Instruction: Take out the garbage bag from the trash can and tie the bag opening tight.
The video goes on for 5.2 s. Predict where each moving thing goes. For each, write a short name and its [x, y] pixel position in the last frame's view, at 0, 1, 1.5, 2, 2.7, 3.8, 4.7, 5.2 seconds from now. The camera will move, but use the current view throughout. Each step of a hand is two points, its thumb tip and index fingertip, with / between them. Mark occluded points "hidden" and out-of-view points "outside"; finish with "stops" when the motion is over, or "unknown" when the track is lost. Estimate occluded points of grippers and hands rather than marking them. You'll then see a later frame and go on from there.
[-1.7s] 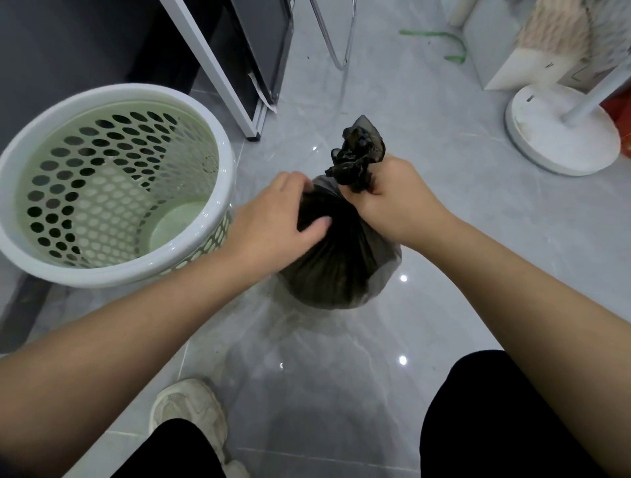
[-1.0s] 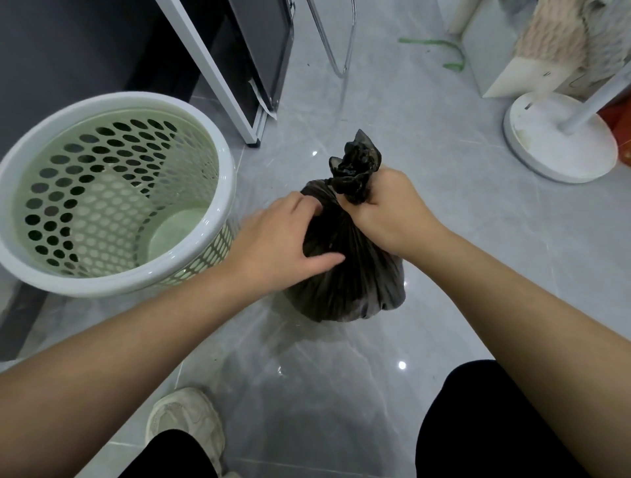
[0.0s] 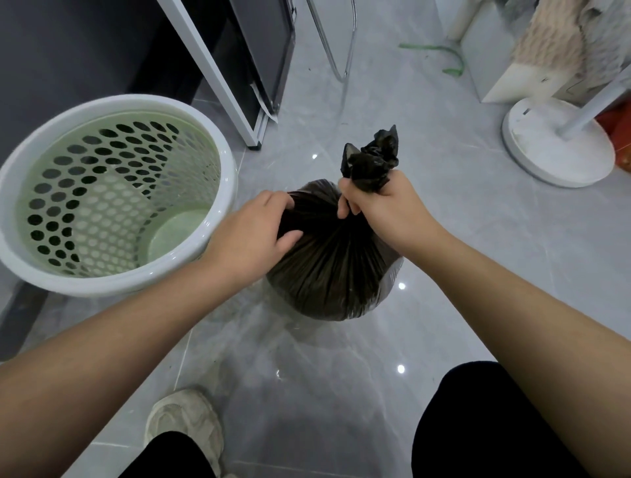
black garbage bag: [335, 254] [341, 288] [338, 291] [335, 300] [340, 261] [297, 298] [306, 281] [323, 274]
left hand: [300, 228]/[292, 201] [303, 229]/[308, 238] [294, 223]/[316, 208] [324, 238]/[310, 240] [337, 248]/[341, 270] [320, 210]/[334, 209] [317, 217]/[313, 217] [325, 197]/[327, 198]
right hand: [341, 183]/[350, 218] [332, 235]/[326, 249] [338, 233]/[333, 242] [331, 236]/[335, 252] [342, 217]/[340, 220] [334, 260]/[326, 265] [344, 232]/[335, 232] [329, 219]/[324, 220]

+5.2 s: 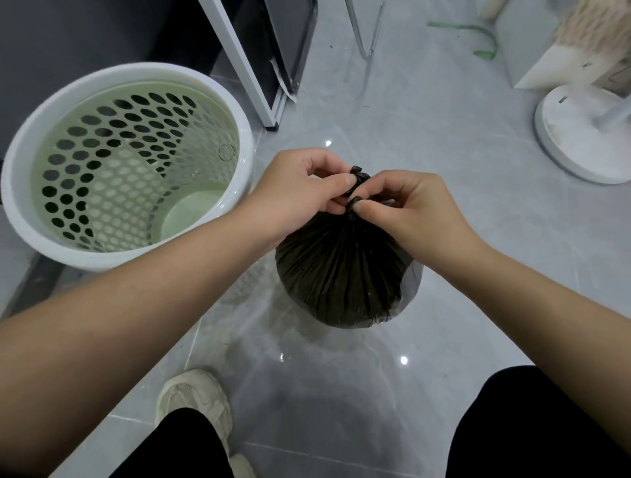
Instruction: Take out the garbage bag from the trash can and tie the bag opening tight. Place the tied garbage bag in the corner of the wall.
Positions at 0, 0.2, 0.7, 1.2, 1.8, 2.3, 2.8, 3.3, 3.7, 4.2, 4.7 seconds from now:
black garbage bag: [345, 262] [340, 262] [360, 248] [343, 264] [346, 273] [343, 275] [355, 274] [361, 278] [421, 234] hidden hidden
left hand: [351, 180]/[354, 181] [348, 173]/[350, 165] [355, 188]/[354, 192] [345, 198]/[351, 199] [350, 212]/[356, 209] [346, 214]/[355, 215] [366, 219]/[366, 217] [362, 210]/[366, 216] [428, 151]/[428, 156] unknown
right hand: [355, 204]/[350, 204] [362, 194]/[362, 191] [364, 179]/[356, 171] [355, 203]/[348, 208] [360, 211]/[352, 213] [360, 221]/[360, 222] [367, 221]/[370, 216] [360, 238]/[362, 212] [412, 175]/[416, 182] unknown

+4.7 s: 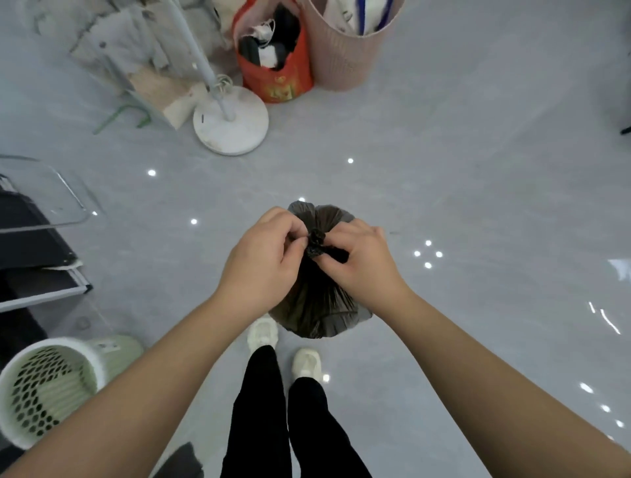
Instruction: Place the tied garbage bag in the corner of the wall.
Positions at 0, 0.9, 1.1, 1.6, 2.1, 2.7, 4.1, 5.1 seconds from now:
black garbage bag: [315, 284] [548, 73] [602, 36] outside outside outside outside outside
left hand: [302, 238]/[305, 241] outside outside outside outside outside outside outside
right hand: [315, 253]/[316, 254] outside outside outside outside outside outside outside

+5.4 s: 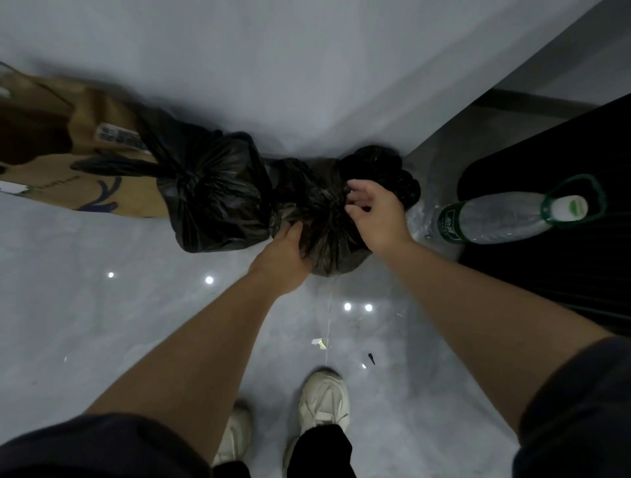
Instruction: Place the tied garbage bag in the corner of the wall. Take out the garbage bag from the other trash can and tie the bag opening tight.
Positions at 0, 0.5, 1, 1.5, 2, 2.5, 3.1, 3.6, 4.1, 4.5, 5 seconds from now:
left hand: [314, 254]/[304, 220] [291, 336]/[277, 262] unknown
right hand: [349, 208]/[349, 186] [379, 289]/[381, 259] unknown

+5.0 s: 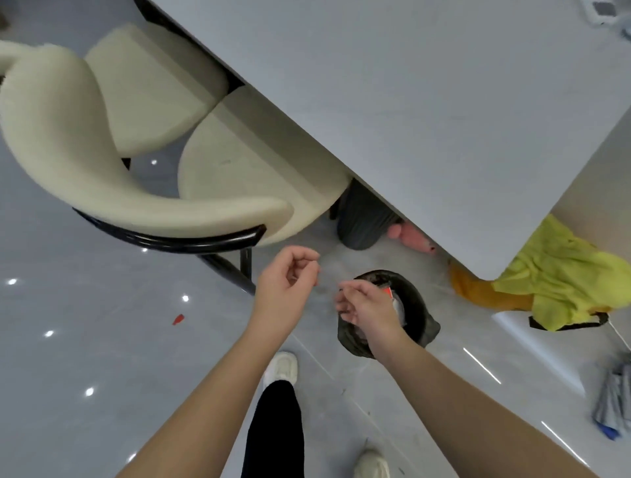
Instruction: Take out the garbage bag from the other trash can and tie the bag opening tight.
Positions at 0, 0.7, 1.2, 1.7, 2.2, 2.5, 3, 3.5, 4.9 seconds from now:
black garbage bag with red packaging inside: [402, 311] [390, 315] [367, 313] [368, 306] [368, 304] [370, 307] [370, 307] [373, 306] [372, 290]
beige plastic trash can: [394, 315] [387, 322] [371, 324] [374, 322] [378, 331] [383, 343] stops
left hand: [313, 266]/[319, 259] [346, 309]/[339, 308] [322, 295]/[324, 306] [336, 326]/[339, 327] [342, 330]/[347, 331] [338, 331]/[341, 336] [326, 308]/[332, 305] [327, 293]/[327, 299] [390, 304]/[398, 275]
right hand: [344, 287]/[337, 286] [363, 305]/[360, 309] [377, 306]/[371, 307] [400, 308]/[395, 298] [422, 306]/[401, 308] [404, 325]/[396, 329] [421, 302]/[425, 306] [420, 286]/[425, 292] [404, 307]/[401, 305]

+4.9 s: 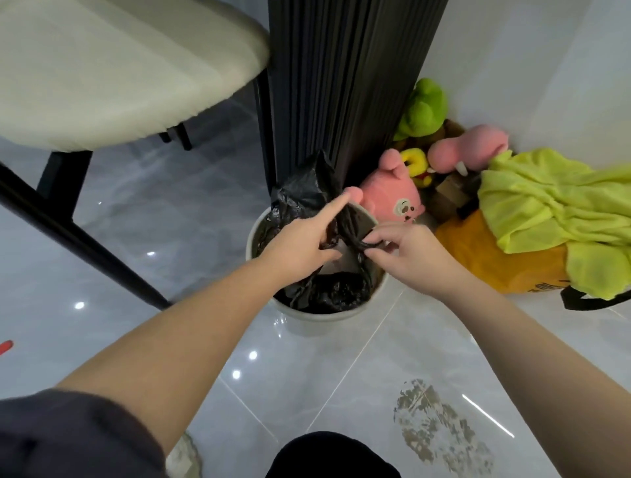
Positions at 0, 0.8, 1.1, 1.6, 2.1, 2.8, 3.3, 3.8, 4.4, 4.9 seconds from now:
black garbage bag with red packaging inside: [317, 251] [315, 261] [302, 255] [302, 226] [205, 130] [199, 321] [233, 325] [223, 360] [224, 346] [219, 385]
beige plastic trash can: [317, 271] [306, 274] [302, 271] [309, 279] [361, 247] [352, 243] stops
left hand: [341, 253]/[348, 192] [347, 238]/[352, 240] [318, 205]/[328, 204] [274, 124]/[295, 131] outside [217, 230]/[217, 251] [223, 264]/[230, 271] [247, 330]/[218, 344] [214, 304]/[230, 308] [236, 335]/[238, 318]
right hand: [367, 250]/[360, 247] [371, 269]/[359, 271] [362, 265]/[355, 269] [368, 277]/[361, 280] [407, 279]/[400, 280] [282, 289]/[290, 265] [270, 273]/[287, 291] [268, 268]/[246, 271] [291, 251]/[285, 274] [291, 252]/[275, 270]

